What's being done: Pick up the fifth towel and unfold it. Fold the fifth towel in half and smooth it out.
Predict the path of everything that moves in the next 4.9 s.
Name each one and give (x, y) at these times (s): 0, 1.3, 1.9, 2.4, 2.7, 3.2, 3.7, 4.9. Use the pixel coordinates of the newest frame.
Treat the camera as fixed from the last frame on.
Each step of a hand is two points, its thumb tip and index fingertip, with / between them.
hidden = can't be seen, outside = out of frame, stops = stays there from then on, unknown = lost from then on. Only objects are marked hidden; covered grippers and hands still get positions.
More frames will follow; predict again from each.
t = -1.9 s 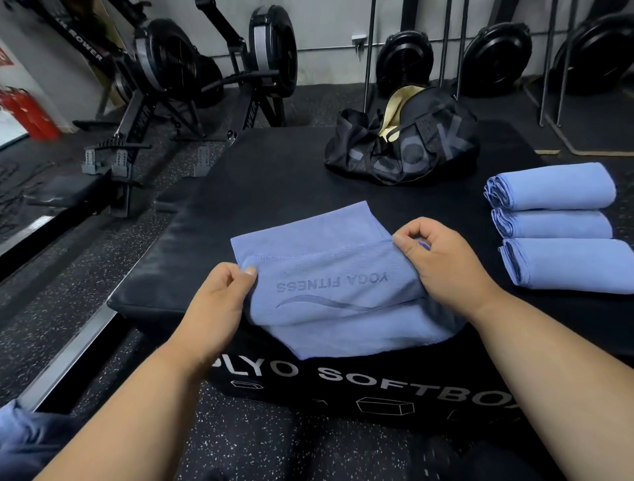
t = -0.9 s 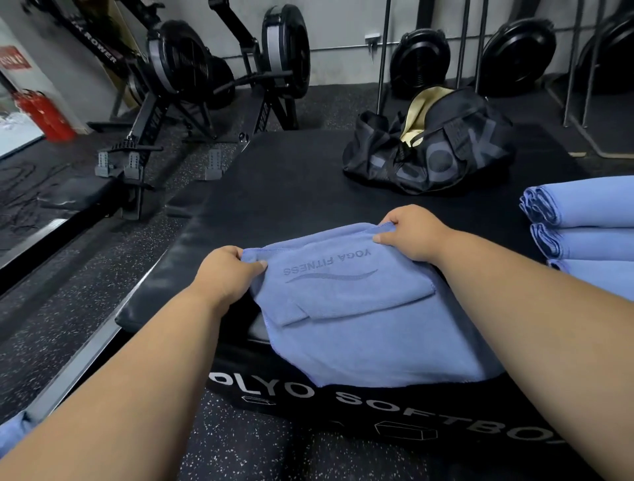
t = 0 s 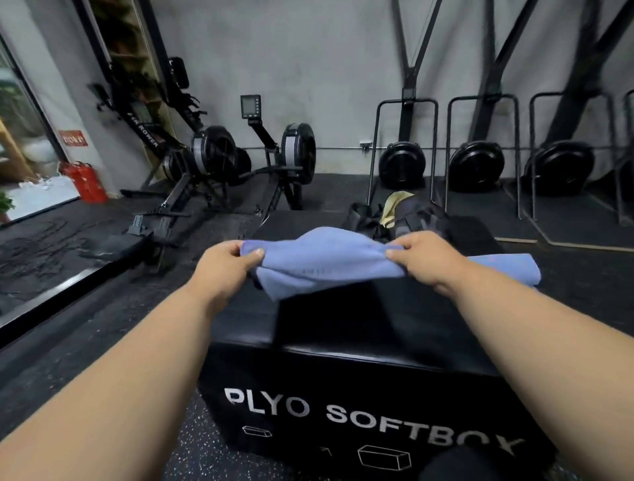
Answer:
light blue Yoga Fitness towel: (322, 261) (308, 321) (302, 317) (304, 317) (303, 309) (302, 275) (319, 344) (324, 427)
left hand: (260, 253)/(262, 259) (257, 265)/(255, 272) (248, 263)/(245, 267) (257, 270)/(256, 272) (255, 270)/(254, 272) (243, 244)/(241, 247) (198, 259)/(200, 265) (230, 306)/(228, 292)
right hand: (388, 255)/(386, 260) (341, 256)/(345, 261) (332, 249)/(337, 253) (330, 253)/(336, 255) (337, 251)/(342, 255) (364, 228)/(373, 225) (423, 243)/(442, 239) (445, 356)/(461, 350)

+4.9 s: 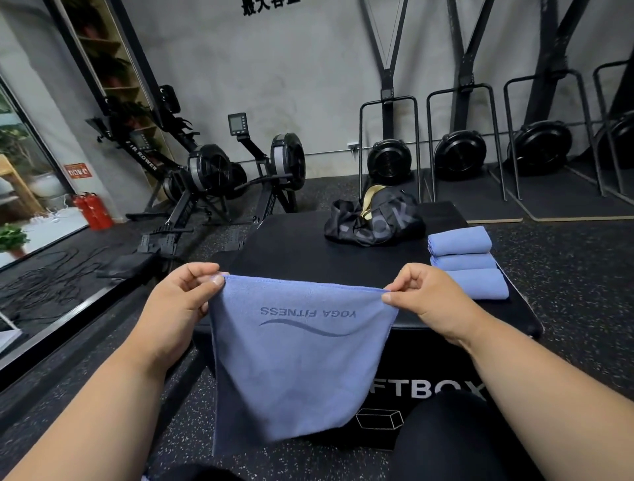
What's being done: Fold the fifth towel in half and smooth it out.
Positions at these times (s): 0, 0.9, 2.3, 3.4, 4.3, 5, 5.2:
light blue Yoga Fitness towel: (295, 355) (307, 294) (303, 291) (308, 290) (301, 293) (300, 289) (304, 288)
left hand: (221, 278)/(219, 268) (246, 260)/(245, 253) (297, 297)/(288, 285) (303, 298)/(289, 283) (262, 325)/(266, 326) (256, 310)/(248, 304) (258, 304)/(249, 297)
right hand: (384, 301)/(394, 294) (357, 249)/(355, 244) (357, 308)/(359, 307) (348, 301)/(353, 297) (333, 321)/(334, 307) (339, 326)/(333, 309) (352, 319)/(349, 315)

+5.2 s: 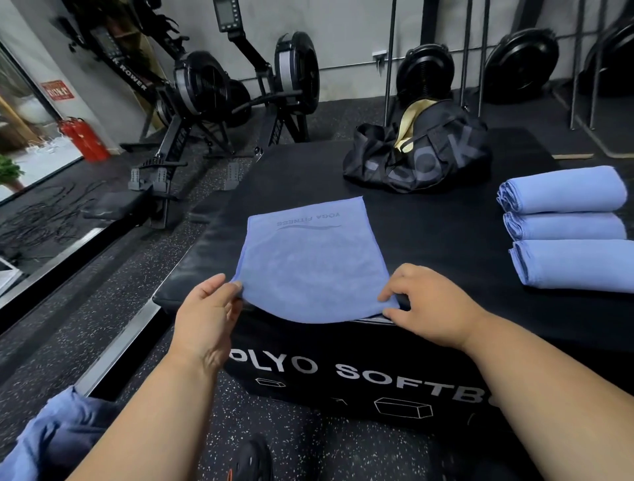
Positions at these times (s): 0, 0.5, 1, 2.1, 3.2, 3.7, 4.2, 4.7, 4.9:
light blue Yoga Fitness towel: (313, 261) (326, 259) (358, 251) (361, 253) (328, 284) (256, 275) (310, 292) (361, 171) (352, 264)
left hand: (241, 285)/(228, 274) (271, 268)/(257, 259) (394, 291)/(394, 273) (389, 314)/(394, 305) (312, 244)/(289, 229) (193, 184)/(148, 164) (169, 220)/(147, 214) (249, 145)/(236, 127) (248, 219)/(252, 218)
right hand: (385, 311)/(380, 303) (391, 321)/(390, 301) (420, 309)/(404, 291) (410, 312)/(398, 296) (370, 286)/(373, 279) (355, 299)/(363, 300) (399, 280)/(419, 286) (430, 212)/(451, 212) (408, 306)/(419, 296)

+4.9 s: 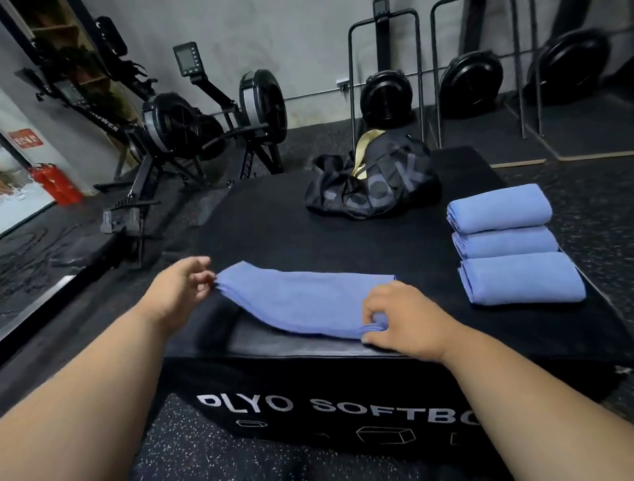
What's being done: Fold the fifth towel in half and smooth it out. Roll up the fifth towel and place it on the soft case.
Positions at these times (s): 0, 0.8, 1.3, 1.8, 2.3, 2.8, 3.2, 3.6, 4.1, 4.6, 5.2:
light blue Yoga Fitness towel: (307, 301) (310, 306) (311, 300) (319, 297) (324, 297) (329, 302) (329, 302) (277, 295) (272, 294) (269, 296) (276, 295)
left hand: (204, 266)/(207, 265) (244, 264)/(243, 274) (240, 264)/(242, 267) (251, 278)/(250, 275) (261, 308)/(248, 288) (239, 296)/(233, 306) (245, 282)/(243, 294) (229, 251)/(218, 246) (282, 305)/(271, 276) (320, 363)/(308, 319) (295, 352)/(294, 349)
right hand: (362, 339)/(372, 328) (379, 279)/(389, 284) (383, 250)/(386, 255) (384, 258)/(389, 243) (391, 265)/(384, 266) (390, 293)/(386, 279) (388, 294)/(385, 281) (343, 321)/(336, 307) (339, 296)/(340, 296) (337, 306)/(328, 299) (344, 310)/(336, 302)

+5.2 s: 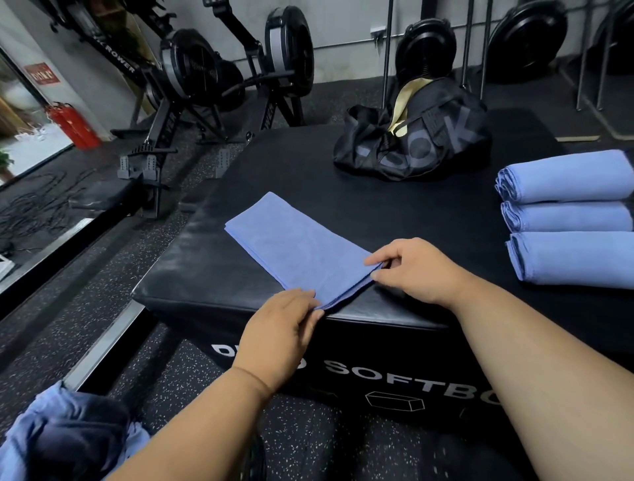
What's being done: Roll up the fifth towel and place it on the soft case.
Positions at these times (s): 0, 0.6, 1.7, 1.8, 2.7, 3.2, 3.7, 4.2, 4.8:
light blue Yoga Fitness towel: (302, 250) (290, 267) (281, 273) (280, 273) (279, 271) (281, 270) (277, 266) (275, 266) (280, 276)
left hand: (319, 312)/(317, 308) (267, 323)/(275, 325) (253, 304)/(258, 318) (252, 301)/(257, 318) (256, 294)/(244, 299) (282, 348)/(285, 300) (265, 309)/(273, 291) (256, 308)/(263, 293) (250, 296)/(242, 280)
right hand: (375, 273)/(367, 264) (346, 341)/(326, 298) (323, 280)/(339, 293) (325, 279)/(343, 291) (327, 280)/(340, 275) (324, 290)/(320, 284) (326, 298)/(316, 280) (326, 288)/(315, 285) (316, 271)/(315, 262)

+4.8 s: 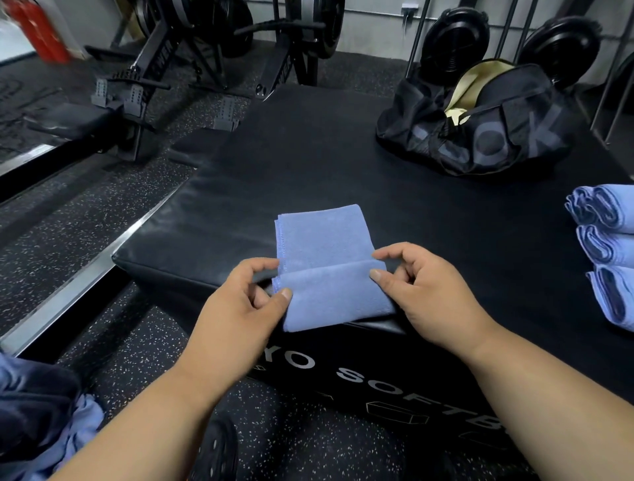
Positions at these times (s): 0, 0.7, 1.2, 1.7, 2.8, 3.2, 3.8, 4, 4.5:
light blue Yoga Fitness towel: (329, 270) (328, 269) (330, 277) (324, 265) (325, 264) (330, 263) (338, 269) (337, 268) (350, 260)
left hand: (287, 289)/(280, 267) (286, 335)/(308, 284) (286, 284)/(288, 272) (278, 251)/(269, 233) (279, 257)/(275, 279) (308, 260)/(281, 286) (315, 268)/(291, 279) (319, 262)/(293, 272) (329, 239)/(331, 241)
right hand: (375, 270)/(376, 259) (359, 323)/(357, 276) (365, 268)/(373, 246) (364, 230)/(371, 230) (375, 247)/(371, 231) (373, 254)/(383, 270) (383, 267)/(393, 260) (382, 264)/(391, 255) (394, 262)/(395, 249)

